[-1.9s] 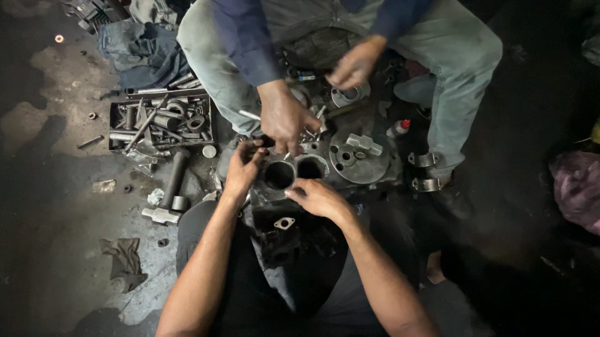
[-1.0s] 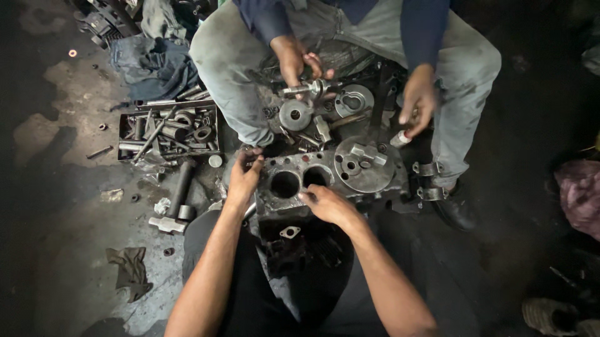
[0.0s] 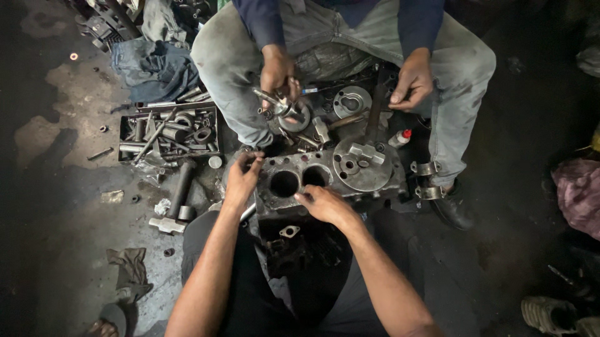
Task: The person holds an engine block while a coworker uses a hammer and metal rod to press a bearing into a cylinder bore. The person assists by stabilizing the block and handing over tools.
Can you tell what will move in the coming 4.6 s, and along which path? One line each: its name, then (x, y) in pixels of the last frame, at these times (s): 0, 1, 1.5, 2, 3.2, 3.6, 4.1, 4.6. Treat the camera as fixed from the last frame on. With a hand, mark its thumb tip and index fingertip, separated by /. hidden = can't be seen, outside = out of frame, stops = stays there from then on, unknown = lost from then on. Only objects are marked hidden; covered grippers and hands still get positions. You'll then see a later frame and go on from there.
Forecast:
short steel camshaft with bearing: (280, 106) (280, 106) (280, 106) (280, 106) hidden (316, 151) (318, 157) (320, 156)
left hand: (260, 158)/(263, 155) (272, 160)/(265, 147) (267, 156)/(264, 145) (267, 160)/(264, 150) (318, 144)/(315, 136) (312, 144)/(307, 138) (319, 151)/(315, 143) (322, 149)/(321, 141)
right hand: (295, 195)/(305, 189) (299, 184)/(311, 184) (307, 181)/(317, 180) (319, 142)/(323, 135) (320, 145)/(323, 138) (330, 156)/(335, 154) (326, 166)/(330, 164) (326, 167)/(323, 164)

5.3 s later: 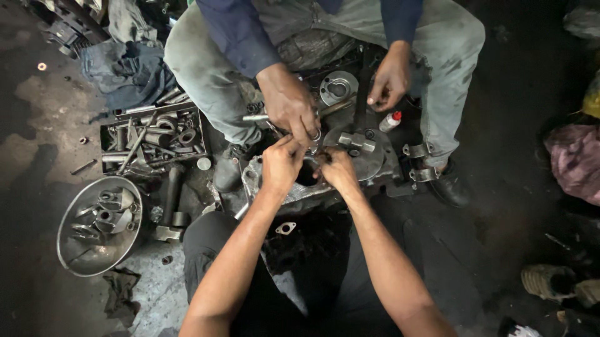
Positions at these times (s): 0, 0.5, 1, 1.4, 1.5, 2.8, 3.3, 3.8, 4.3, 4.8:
left hand: (304, 147)/(303, 143) (304, 148)/(296, 137) (306, 152)/(301, 142) (306, 155)/(304, 145) (306, 155)/(304, 145) (300, 149)/(294, 134) (300, 155)/(300, 129) (307, 156)/(299, 134) (301, 153)/(296, 131) (302, 151)/(297, 130)

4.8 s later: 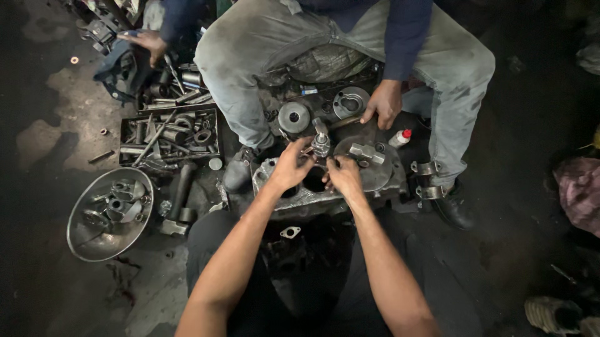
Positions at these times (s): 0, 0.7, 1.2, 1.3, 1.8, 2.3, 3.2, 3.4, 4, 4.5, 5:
right hand: (328, 159)/(326, 163) (328, 158)/(326, 162) (329, 159)/(326, 165) (330, 160)/(327, 165) (330, 160)/(326, 160) (330, 161)/(326, 162) (328, 159)/(328, 154) (333, 153)/(329, 153) (330, 148)/(326, 153) (332, 146)/(326, 152) (335, 146)/(327, 152)

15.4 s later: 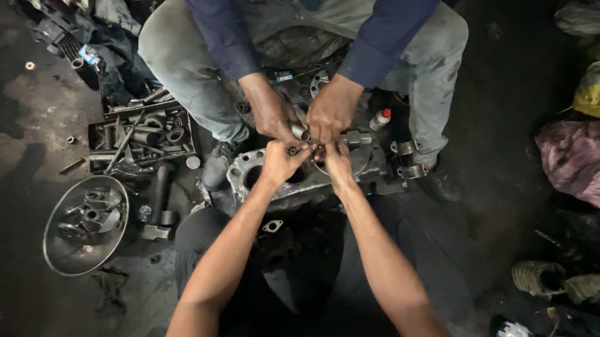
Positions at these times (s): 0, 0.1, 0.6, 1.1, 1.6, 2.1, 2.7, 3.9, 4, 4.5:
short steel camshaft with bearing: (312, 143) (314, 143) (309, 140) (302, 142) (296, 136) (291, 104) stops
small dark steel pin: hidden hidden (288, 154) (277, 146) (265, 136) (252, 125) (239, 131) stops
left hand: (310, 149)/(306, 143) (311, 147)/(308, 140) (301, 152)/(296, 137) (297, 153)/(293, 137) (290, 145)/(284, 131) (276, 131)/(270, 120) (249, 131)/(238, 125) stops
right hand: (327, 132)/(316, 139) (329, 134)/(324, 134) (318, 144)/(319, 140) (310, 144)/(300, 147) (307, 144)/(296, 144) (312, 141)/(308, 136) (311, 144)/(307, 140) (306, 145)/(301, 141) stops

